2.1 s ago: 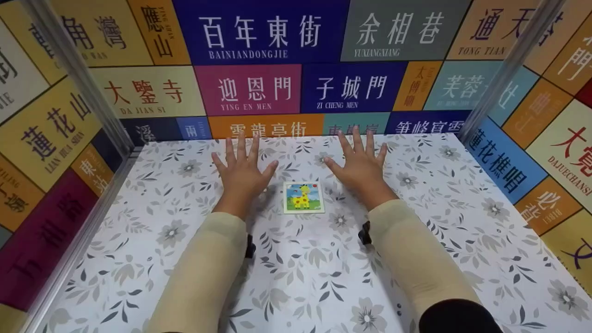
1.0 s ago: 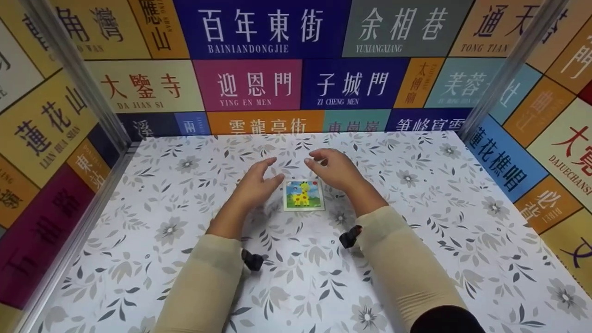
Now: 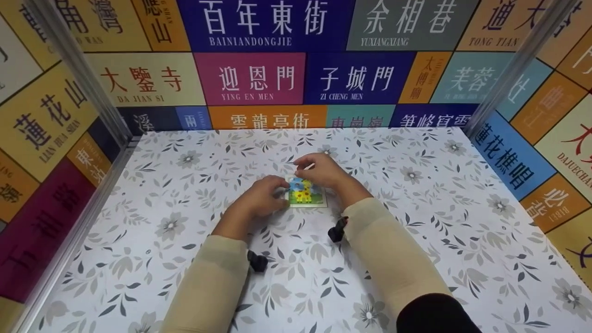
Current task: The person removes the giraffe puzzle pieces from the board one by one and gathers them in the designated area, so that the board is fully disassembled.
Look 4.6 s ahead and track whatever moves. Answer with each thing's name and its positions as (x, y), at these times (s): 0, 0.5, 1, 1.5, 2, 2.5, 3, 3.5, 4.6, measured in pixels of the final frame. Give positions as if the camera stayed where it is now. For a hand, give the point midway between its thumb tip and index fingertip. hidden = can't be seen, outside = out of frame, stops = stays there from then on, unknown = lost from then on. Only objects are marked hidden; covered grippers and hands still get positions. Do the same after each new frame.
light blue sky puzzle piece: (295, 183) (294, 183) (293, 183) (292, 183) (292, 181) (300, 170) (317, 162) (326, 166) (332, 171)
right hand: (301, 165) (299, 176) (298, 180) (299, 180) (299, 177) (305, 158) (324, 149) (337, 156) (343, 161)

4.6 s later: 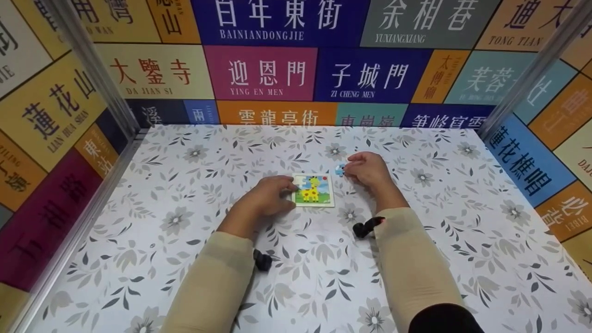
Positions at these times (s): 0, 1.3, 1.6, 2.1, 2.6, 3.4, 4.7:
giraffe head puzzle piece: (314, 181) (314, 181) (314, 181) (313, 181) (313, 181) (313, 178) (354, 167)
right hand: (352, 161) (309, 162) (311, 170) (313, 178) (312, 181) (319, 173) (363, 157)

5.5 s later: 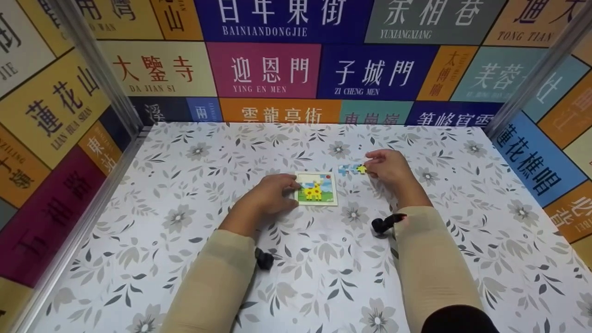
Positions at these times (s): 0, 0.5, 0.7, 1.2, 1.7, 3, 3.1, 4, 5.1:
blue puzzle piece with red dot: (327, 179) (327, 179) (327, 179) (327, 179) (326, 177) (325, 176) (325, 175) (347, 160) (375, 169)
right hand: (372, 158) (373, 156) (367, 153) (337, 159) (328, 174) (330, 174) (331, 172) (355, 151) (385, 160)

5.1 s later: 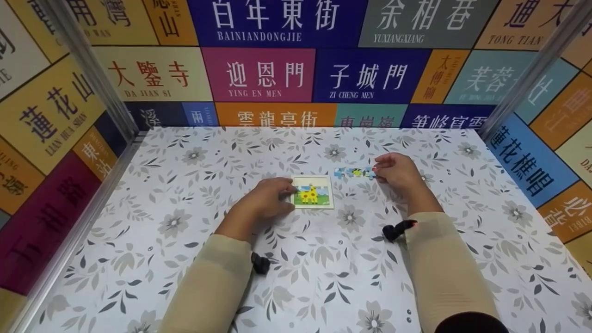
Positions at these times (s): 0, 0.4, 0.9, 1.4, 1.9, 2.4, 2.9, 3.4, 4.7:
blue and green puzzle piece: (302, 191) (302, 191) (302, 191) (302, 191) (302, 191) (302, 191) (300, 190) (299, 188) (340, 175)
right hand: (380, 162) (381, 161) (359, 156) (316, 161) (306, 170) (305, 183) (306, 187) (306, 182) (349, 163)

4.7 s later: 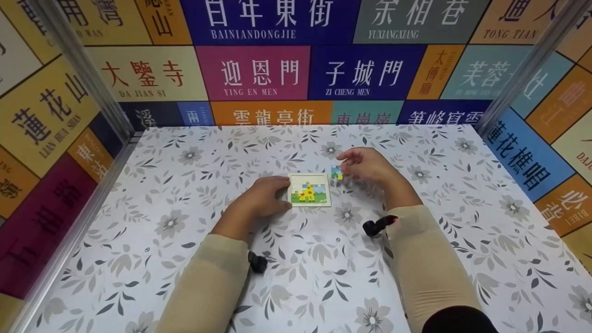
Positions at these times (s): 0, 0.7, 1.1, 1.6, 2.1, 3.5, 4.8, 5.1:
right hand: (346, 160) (348, 168) (347, 168) (337, 165) (318, 172) (315, 186) (315, 184) (316, 180)

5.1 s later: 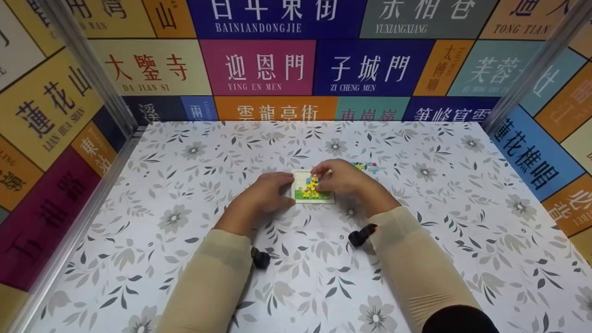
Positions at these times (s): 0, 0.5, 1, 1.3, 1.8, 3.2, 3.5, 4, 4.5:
yellow giraffe body puzzle piece: (313, 183) (332, 170) (356, 170) (357, 174) (358, 178) hidden hidden hidden hidden
right hand: (320, 177) (341, 163) (364, 163) (365, 168) (367, 173) (345, 166) (330, 162) (326, 170) (330, 181)

